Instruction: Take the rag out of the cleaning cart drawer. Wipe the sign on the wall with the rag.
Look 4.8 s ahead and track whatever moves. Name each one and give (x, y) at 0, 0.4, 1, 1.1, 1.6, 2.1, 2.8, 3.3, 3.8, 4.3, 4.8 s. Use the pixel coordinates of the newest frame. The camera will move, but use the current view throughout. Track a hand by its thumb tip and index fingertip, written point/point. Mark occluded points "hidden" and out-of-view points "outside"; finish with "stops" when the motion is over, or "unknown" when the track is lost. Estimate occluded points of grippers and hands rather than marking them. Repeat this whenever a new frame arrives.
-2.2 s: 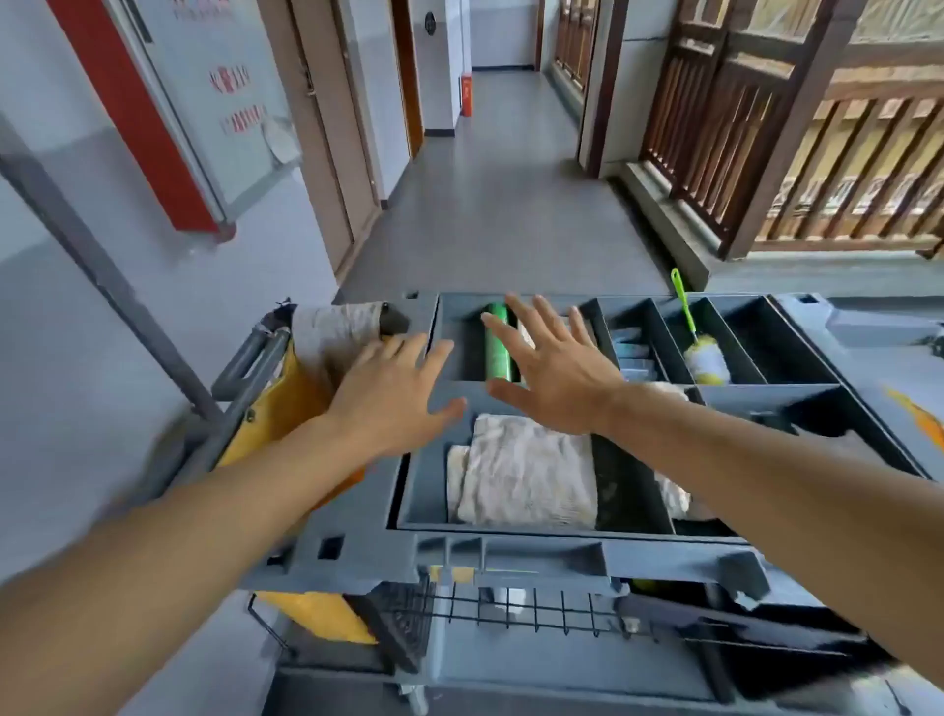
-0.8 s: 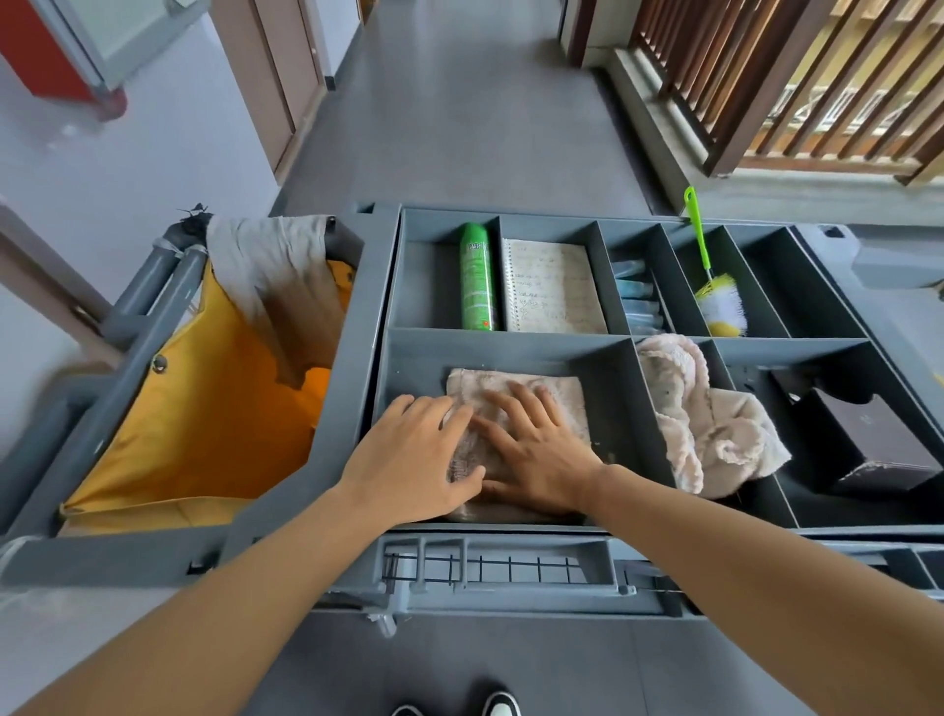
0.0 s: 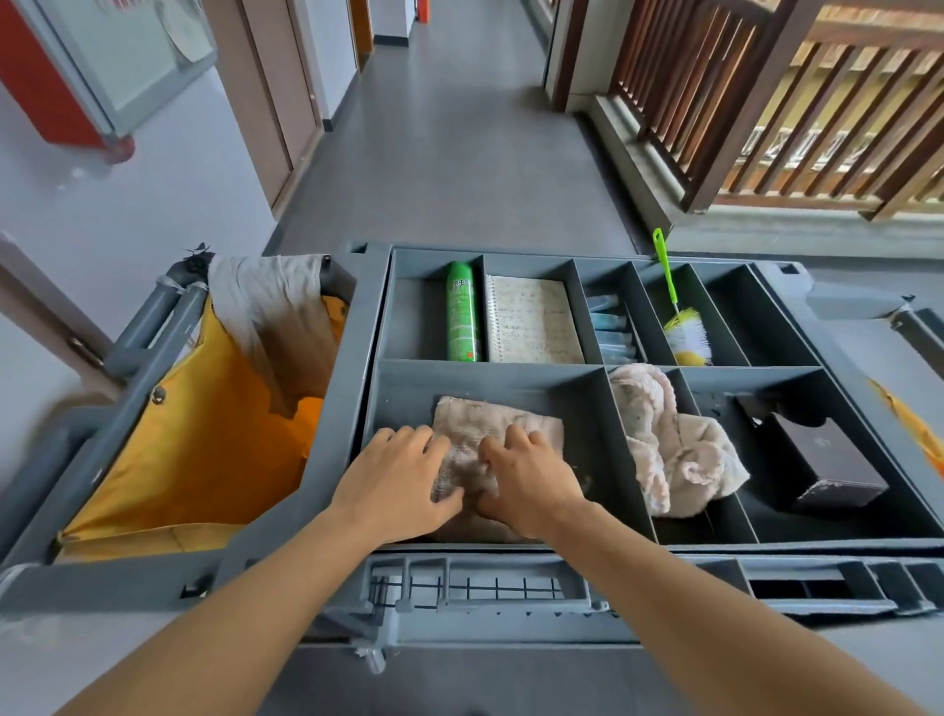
off-white cleaning rag: (494, 447) (482, 452) (495, 485) (482, 462) (232, 387) hidden hidden hidden hidden hidden hidden
left hand: (463, 486)/(440, 452) (465, 476)/(448, 441) (439, 463)/(436, 441) (433, 459)/(430, 441) (134, 440)/(148, 424) unknown
right hand: (480, 498)/(486, 450) (495, 477)/(498, 458) (506, 473)/(492, 448) (508, 450)/(496, 426) (234, 365)/(282, 362) unknown

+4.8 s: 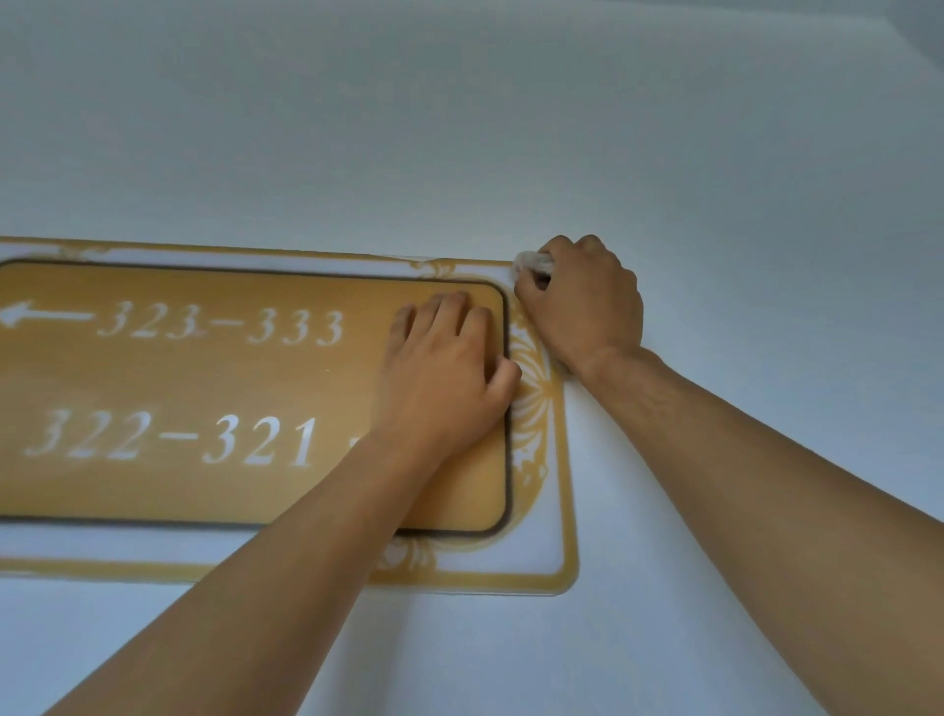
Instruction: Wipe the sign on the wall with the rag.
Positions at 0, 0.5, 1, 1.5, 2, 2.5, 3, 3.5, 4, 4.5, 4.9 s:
off-white cleaning rag: (534, 267) (544, 392) (572, 543) (652, 479) (566, 344) (545, 241) (488, 228) (329, 226) (104, 207) outside outside
left hand: (498, 357)/(480, 330) (494, 366)/(500, 353) (535, 512)/(518, 484) (504, 435)/(493, 397) (481, 356)/(470, 327) (489, 321)/(477, 301) (457, 309)/(440, 289) (294, 304)/(287, 289) (32, 323)/(24, 315) outside outside
right hand: (527, 263)/(547, 257) (534, 380)/(555, 366) (561, 586)/(562, 562) (654, 449)/(660, 433) (556, 319)/(615, 306) (540, 238)/(562, 224) (485, 234)/(479, 228) (321, 222)/(336, 207) (107, 216)/(112, 202) outside outside

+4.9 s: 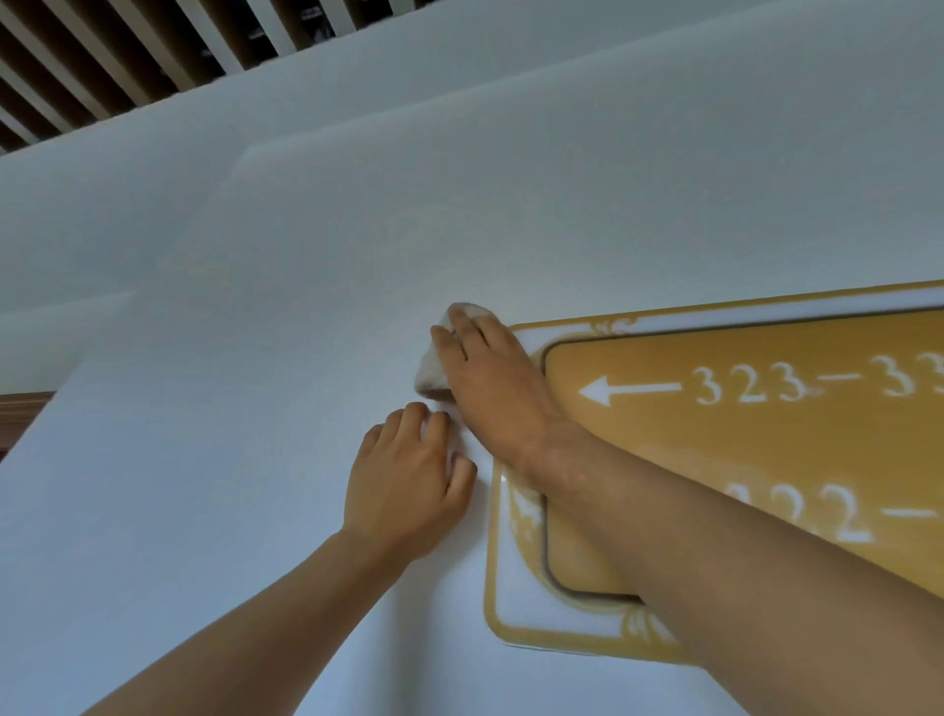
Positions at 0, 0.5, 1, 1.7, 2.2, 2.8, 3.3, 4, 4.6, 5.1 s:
off-white cleaning rag: (447, 354) (469, 366) (461, 329) (459, 393) (455, 494) (468, 608) (492, 640) (638, 640) (760, 649) outside
left hand: (453, 453)/(441, 441) (470, 469)/(453, 435) (439, 434)/(428, 407) (419, 452)/(428, 411) (397, 556)/(407, 494) (438, 688)/(430, 598) (465, 713)/(463, 630) outside/(606, 641) outside/(720, 644) outside
right hand: (463, 369)/(441, 317) (488, 385)/(459, 345) (464, 347)/(473, 316) (448, 422)/(473, 382) (448, 541)/(477, 484) (448, 674)/(472, 597) (514, 663)/(494, 632) (676, 649)/(637, 640) (820, 658)/(772, 649) outside

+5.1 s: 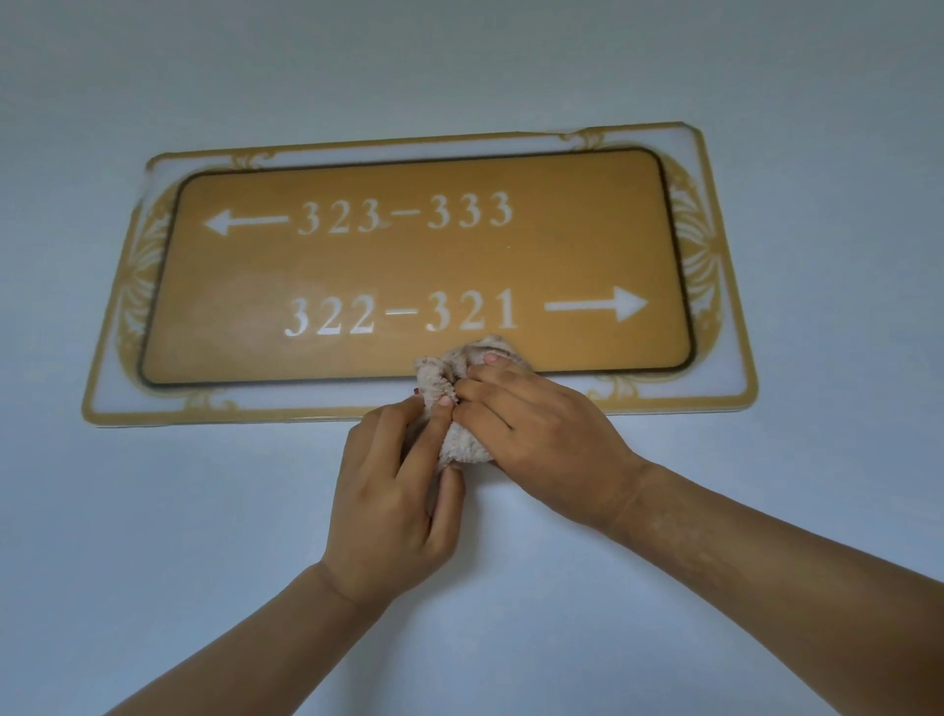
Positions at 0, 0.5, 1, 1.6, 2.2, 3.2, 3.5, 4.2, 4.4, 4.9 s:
off-white cleaning rag: (462, 396) (679, 388) (821, 364) (753, 262) (738, 414) (673, 161) (696, 44) (633, 113) (635, 121) (630, 209)
left hand: (441, 452)/(440, 400) (670, 446)/(653, 397) (791, 434)/(800, 367) (705, 382)/(662, 314) (675, 456)/(643, 381) (609, 299)/(598, 226) (578, 251)/(570, 183) (553, 247)/(536, 200) (552, 246)/(538, 195) (591, 270)/(548, 230)
right hand: (488, 399)/(467, 398) (707, 394)/(674, 388) (837, 398)/(822, 368) (800, 277)/(779, 232) (752, 469)/(751, 436) (699, 176)/(716, 136) (752, 60)/(746, 18) (586, 113)/(582, 102) (591, 129)/(587, 109) (597, 244)/(580, 208)

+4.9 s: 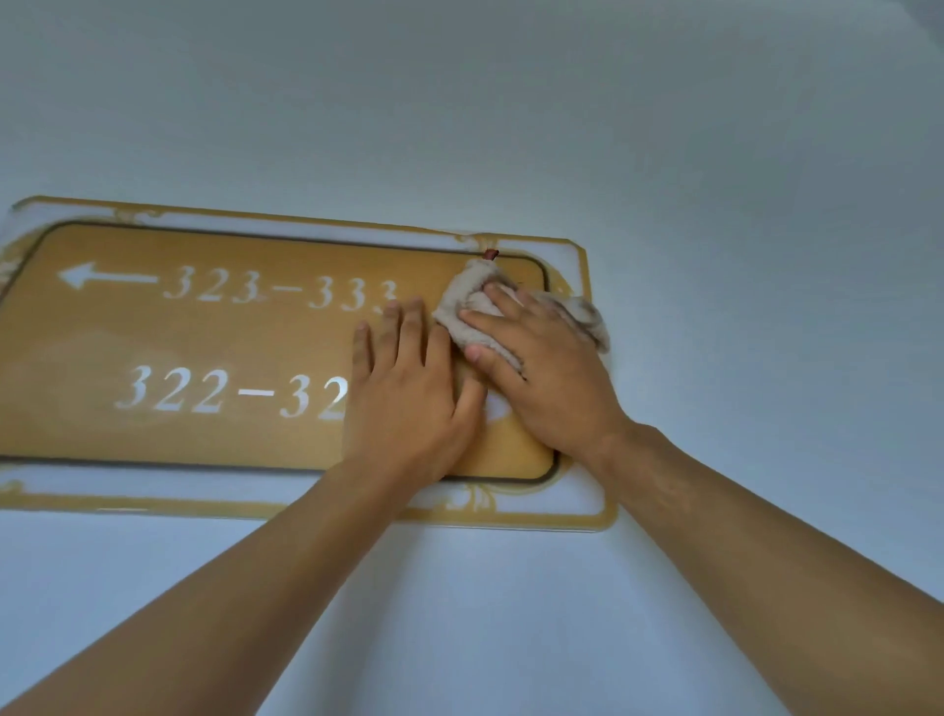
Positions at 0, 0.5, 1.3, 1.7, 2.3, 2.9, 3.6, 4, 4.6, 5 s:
off-white cleaning rag: (509, 314) (527, 485) (419, 339) (485, 235) (460, 253) (344, 393) (294, 452) (354, 333) (386, 237) (303, 245)
left hand: (468, 369)/(436, 323) (474, 534)/(448, 441) (357, 471)/(337, 378) (308, 342)/(290, 267) (304, 344)/(288, 278) (261, 457)/(250, 375) (76, 610)/(131, 510) (153, 477)/(186, 392) (121, 317)/(129, 267) (115, 324)/(129, 278)
right hand: (474, 345)/(465, 307) (482, 536)/(463, 478) (405, 379)/(393, 335) (465, 216)/(466, 219) (397, 252)/(426, 227) (278, 430)/(297, 371) (275, 468)/(262, 407) (317, 326)/(338, 303) (349, 199)/(375, 222) (252, 229)/(287, 229)

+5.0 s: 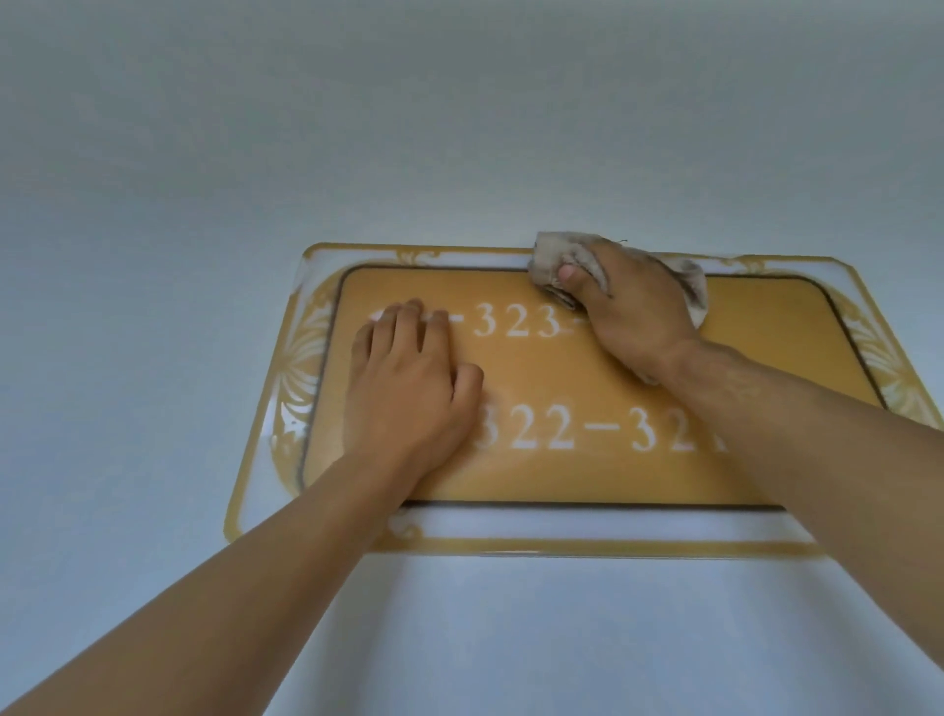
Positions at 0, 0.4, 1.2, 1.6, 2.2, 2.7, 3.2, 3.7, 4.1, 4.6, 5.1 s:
off-white cleaning rag: (608, 278) (554, 342) (585, 463) (643, 270) (552, 272) (491, 281) (456, 307) (430, 386) (423, 470) (405, 551) (497, 306)
left hand: (459, 363)/(438, 317) (461, 399)/(440, 336) (433, 544)/(431, 477) (289, 428)/(287, 375) (297, 391)/(300, 343) (299, 394)/(302, 344) (298, 399)/(301, 346) (297, 405)/(301, 346) (288, 412)/(297, 352) (259, 446)/(278, 383) (244, 455)/(268, 394)
right hand: (566, 264)/(575, 262) (516, 353)/(521, 322) (590, 435)/(581, 441) (657, 252)/(668, 266) (496, 245)/(511, 247) (427, 261)/(445, 259) (395, 305)/(411, 294) (370, 410)/(369, 379) (348, 509)/(352, 455) (379, 590)/(326, 555) (446, 279)/(460, 277)

